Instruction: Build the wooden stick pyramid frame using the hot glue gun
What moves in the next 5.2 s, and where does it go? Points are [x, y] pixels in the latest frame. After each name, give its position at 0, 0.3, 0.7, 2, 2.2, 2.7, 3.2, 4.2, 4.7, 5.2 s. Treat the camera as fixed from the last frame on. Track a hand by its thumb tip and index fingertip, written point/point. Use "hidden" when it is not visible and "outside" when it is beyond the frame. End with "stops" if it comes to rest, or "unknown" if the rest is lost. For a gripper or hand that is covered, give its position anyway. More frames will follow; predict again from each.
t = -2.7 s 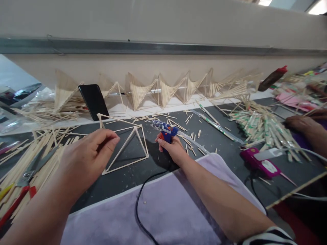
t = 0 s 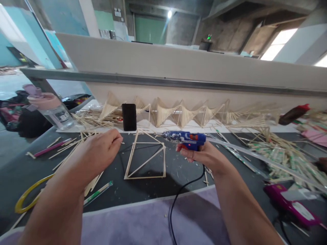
blue hot glue gun: [189, 140] [190, 132] [184, 141] [180, 142] stops
wooden stick pyramid frame: [146, 156] [146, 156] [146, 156] [146, 156] [145, 157] [145, 157] [148, 155] [148, 159] [143, 163] [143, 156]
left hand: [121, 139]/[118, 145] [122, 141]/[118, 146] [124, 140]/[122, 141] [129, 144]/[132, 143] [133, 146]/[136, 144] [133, 145]/[132, 147] [129, 153]/[130, 150] [126, 159]/[127, 158] [137, 146]/[140, 139] [138, 145]/[139, 137]
right hand: [181, 151]/[178, 147] [184, 136]/[182, 136] [180, 139]/[179, 141] [167, 157]/[164, 156] [170, 166]/[164, 162] [169, 168]/[165, 168] [175, 161]/[171, 158] [170, 160]/[168, 158] [166, 158]/[165, 152] [166, 152]/[165, 143]

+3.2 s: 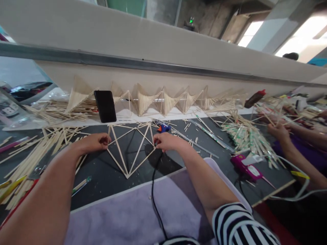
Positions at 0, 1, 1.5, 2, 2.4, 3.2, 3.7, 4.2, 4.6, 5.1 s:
wooden stick pyramid frame: [131, 146] [130, 150] [125, 154] [125, 148] [127, 148] [126, 149] [126, 146] [135, 137] stops
left hand: [108, 147]/[109, 144] [105, 153]/[106, 152] [117, 138]/[120, 131] [118, 137]/[119, 129] [116, 137]/[119, 134] stops
right hand: [158, 148]/[154, 146] [153, 148]/[151, 146] [149, 146]/[148, 141] [149, 141]/[148, 132] [148, 144]/[147, 130] [147, 173]/[145, 168] [148, 168]/[146, 166] [161, 139]/[159, 136] [158, 132]/[162, 135] [164, 130]/[164, 131]

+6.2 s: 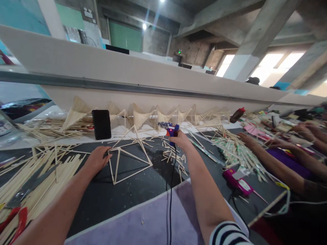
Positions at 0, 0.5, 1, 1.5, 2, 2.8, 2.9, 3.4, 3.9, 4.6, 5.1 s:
blue hot glue gun: [172, 130] [167, 129] [164, 134] [165, 134] [167, 135] [179, 132] [176, 133] [170, 134] [156, 145] [166, 165] [162, 177]
wooden stick pyramid frame: [129, 156] [130, 157] [130, 162] [129, 161] [129, 161] [134, 157] [134, 157] [130, 152] [123, 152] [127, 155] [129, 157]
left hand: [112, 154]/[112, 150] [109, 157]/[112, 153] [110, 159]/[114, 149] [110, 157]/[114, 150] [109, 159]/[115, 146] [148, 176]/[145, 177] [150, 174]/[147, 169] [148, 158]/[147, 160] [141, 162]/[140, 159] [145, 168]/[145, 168] [145, 167]/[144, 171]
right hand: [169, 138]/[171, 134] [162, 136]/[162, 132] [157, 142]/[157, 139] [158, 144]/[158, 142] [162, 143]/[161, 141] [170, 140]/[170, 139] [168, 141]/[168, 140] [164, 143]/[163, 140] [153, 153]/[154, 150] [165, 173]/[165, 171] [163, 185]/[162, 184]

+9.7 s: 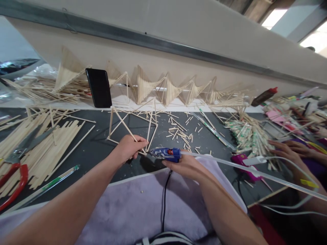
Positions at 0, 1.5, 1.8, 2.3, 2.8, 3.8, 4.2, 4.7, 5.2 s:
blue hot glue gun: [167, 154] [168, 137] stops
wooden stick pyramid frame: [133, 127] [124, 122] stops
left hand: [150, 142]/[148, 146] [142, 136]/[140, 139] [142, 137]/[140, 140] [141, 138]/[140, 142] [141, 138]/[139, 143] stops
right hand: [165, 162]/[163, 161] [154, 147]/[153, 146] [139, 148]/[137, 149] [136, 148]/[136, 152] [135, 151]/[135, 148] [134, 151]/[135, 151] [133, 151]/[135, 151] [134, 151]/[135, 149] [137, 150]/[138, 147]

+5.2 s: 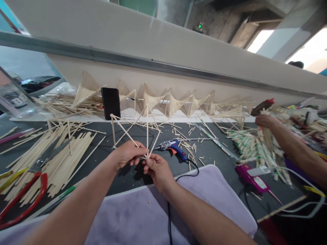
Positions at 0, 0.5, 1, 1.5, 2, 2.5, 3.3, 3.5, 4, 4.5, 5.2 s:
left hand: [150, 150]/[146, 155] [150, 152]/[146, 155] [148, 155]/[146, 155] [149, 152]/[145, 155] [149, 153]/[145, 156] [148, 159]/[147, 156] [146, 159]/[145, 157] [146, 160]/[146, 157] [147, 158]/[147, 155] [103, 134]/[98, 141] [113, 133]/[111, 133]

